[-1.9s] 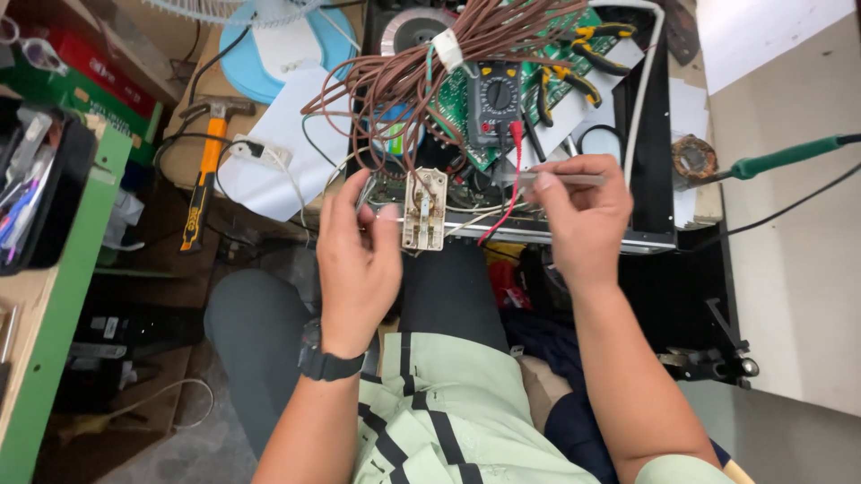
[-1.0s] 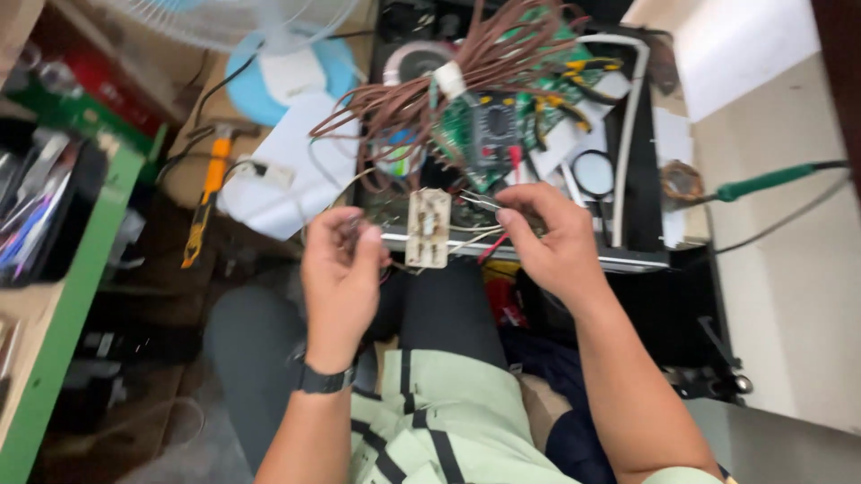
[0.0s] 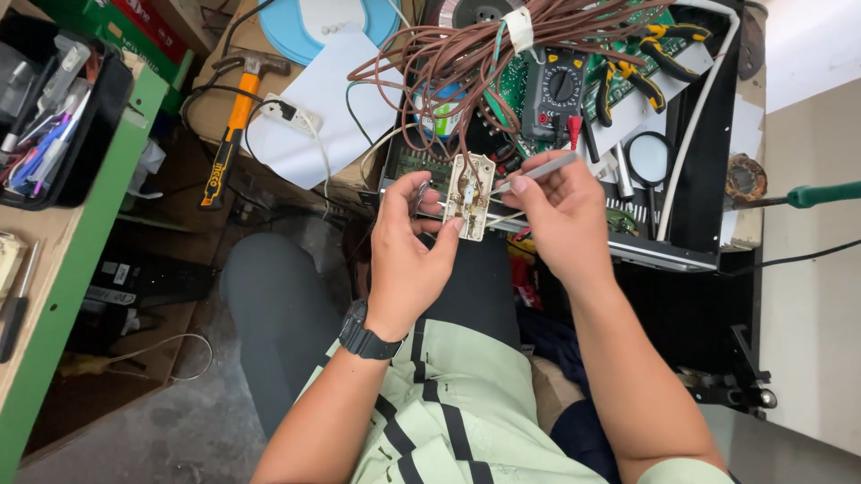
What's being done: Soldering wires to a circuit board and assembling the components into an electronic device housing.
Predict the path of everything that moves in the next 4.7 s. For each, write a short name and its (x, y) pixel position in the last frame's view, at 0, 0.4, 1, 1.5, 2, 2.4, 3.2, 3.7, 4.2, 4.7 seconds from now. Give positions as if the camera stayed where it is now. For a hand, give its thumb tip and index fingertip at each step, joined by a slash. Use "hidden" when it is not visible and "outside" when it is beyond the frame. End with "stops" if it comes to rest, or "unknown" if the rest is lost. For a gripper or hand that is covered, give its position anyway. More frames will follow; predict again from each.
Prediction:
metal tweezers: (538, 171) (536, 165) (533, 167) (532, 168) (559, 163) (654, 134) (603, 106) stops
small coil of solder wire: (422, 195) (423, 197) (424, 197) (427, 197) (427, 196) (422, 197) (449, 222) (434, 238) (443, 245) (419, 242)
left hand: (455, 221)/(423, 177) (455, 223)/(426, 179) (453, 224)/(428, 181) (454, 225)/(431, 181) (460, 224)/(425, 174) (445, 205)/(429, 173) (460, 215)/(469, 208) (450, 232)/(457, 221) (456, 247)/(467, 244) (444, 233)/(442, 231)
right hand: (521, 176)/(529, 167) (516, 174)/(522, 165) (513, 172)/(519, 165) (513, 174)/(519, 169) (547, 162)/(549, 158) (655, 135)/(657, 146) (523, 228)/(519, 205) (477, 247)/(473, 239) (476, 222)/(477, 229) (512, 217)/(513, 223)

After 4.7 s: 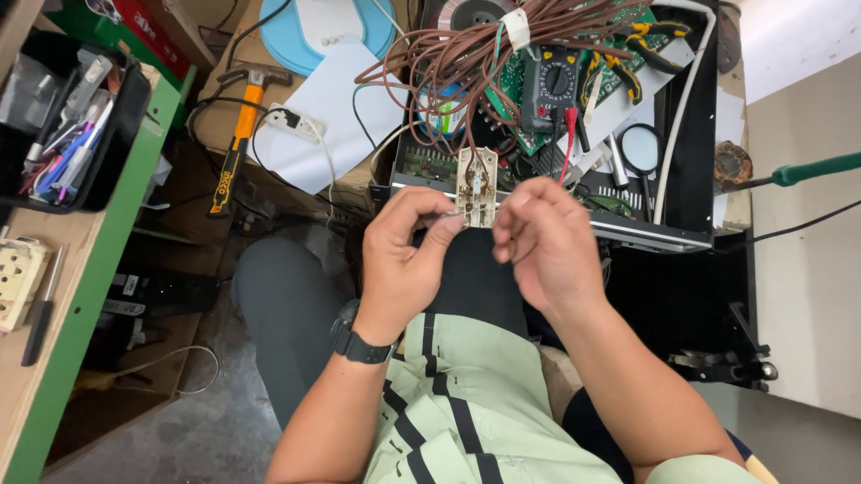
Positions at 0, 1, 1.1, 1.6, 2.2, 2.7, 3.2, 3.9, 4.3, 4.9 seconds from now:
green-handled soldering iron: (799, 173) (799, 173) (799, 173) outside (630, 246) (614, 259) (605, 261) (601, 264) stops
small coil of solder wire: (430, 219) (458, 202) (458, 201) (422, 190) (428, 202) (442, 204) stops
left hand: (454, 209)/(452, 208) (481, 200)/(476, 202) (480, 200)/(472, 202) (444, 187)/(445, 189) (452, 200)/(445, 207) (462, 198)/(458, 197) stops
right hand: (514, 197)/(516, 202) (764, 196)/(806, 186) (780, 177)/(832, 175) outside (624, 256)/(641, 238) (606, 261)/(618, 245) (595, 268)/(613, 251) (590, 268)/(611, 255) stops

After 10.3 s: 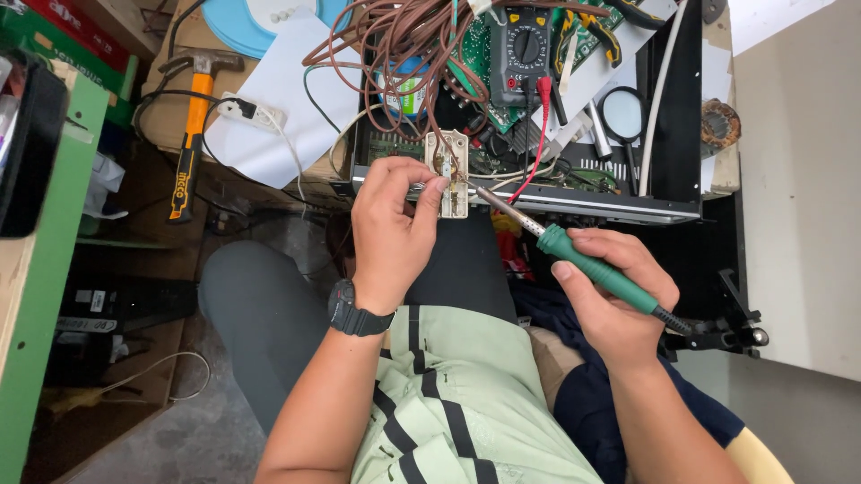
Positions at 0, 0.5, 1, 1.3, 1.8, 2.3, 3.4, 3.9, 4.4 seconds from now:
small coil of solder wire: (416, 188) (417, 188) (420, 187) (423, 186) (424, 186) (427, 185) (406, 175) stops
left hand: (440, 177)/(434, 183) (442, 176)/(436, 183) (444, 176)/(439, 182) (444, 176)/(440, 182) (446, 175)/(440, 180) (449, 176)/(442, 181) (409, 167)/(421, 149) (412, 168)/(418, 165) (411, 169)/(418, 174)

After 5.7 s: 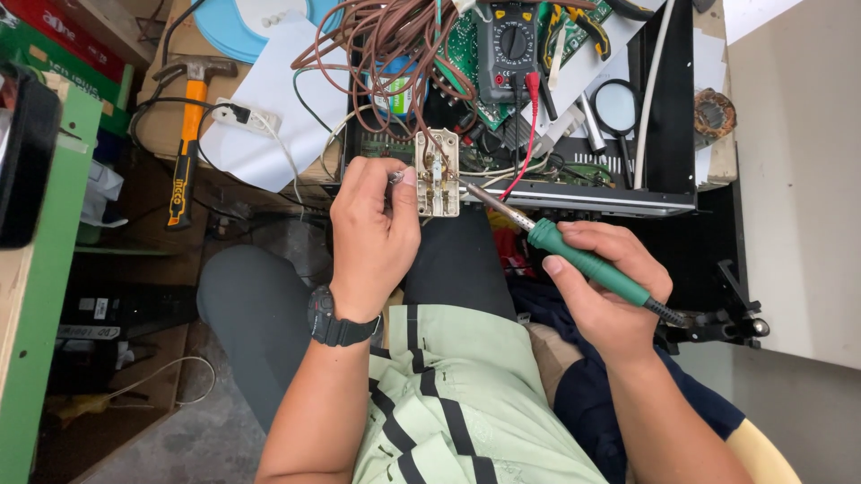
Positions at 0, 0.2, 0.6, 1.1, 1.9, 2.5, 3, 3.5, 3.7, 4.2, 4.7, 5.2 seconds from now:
small coil of solder wire: (396, 176) (396, 176) (398, 176) (399, 177) (399, 177) (401, 177) (399, 177) (399, 178) (409, 181) (424, 182) stops
left hand: (402, 171)/(410, 176) (402, 171)/(411, 177) (404, 171)/(412, 176) (403, 172)/(412, 177) (404, 171)/(414, 177) (405, 171)/(414, 176) (405, 171)/(414, 178) (405, 172)/(414, 178) (414, 177)/(420, 181) (424, 180)/(428, 184) stops

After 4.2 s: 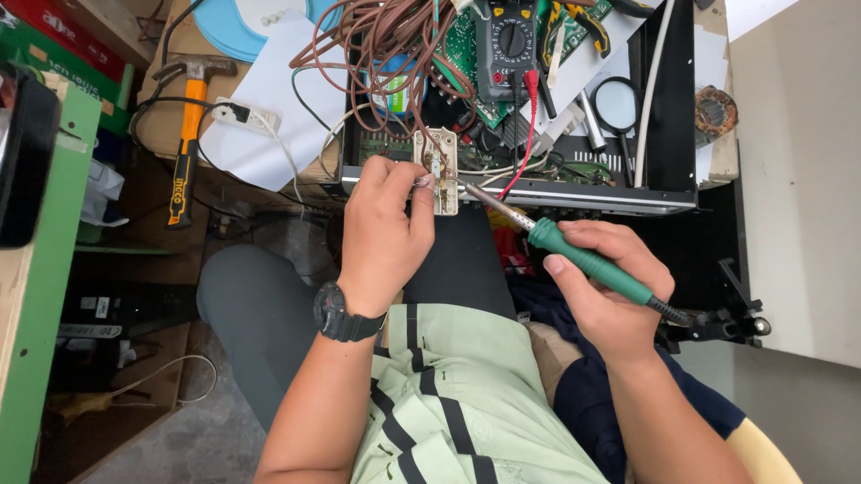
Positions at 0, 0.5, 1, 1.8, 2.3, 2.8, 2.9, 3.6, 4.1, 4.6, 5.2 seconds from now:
small coil of solder wire: (422, 180) (423, 180) (425, 180) (399, 173) (396, 167) (416, 179) stops
left hand: (422, 178)/(426, 182) (422, 178)/(426, 182) (425, 179)/(427, 182) (393, 171)/(406, 161) (399, 172)/(398, 167) (428, 177)/(421, 176) stops

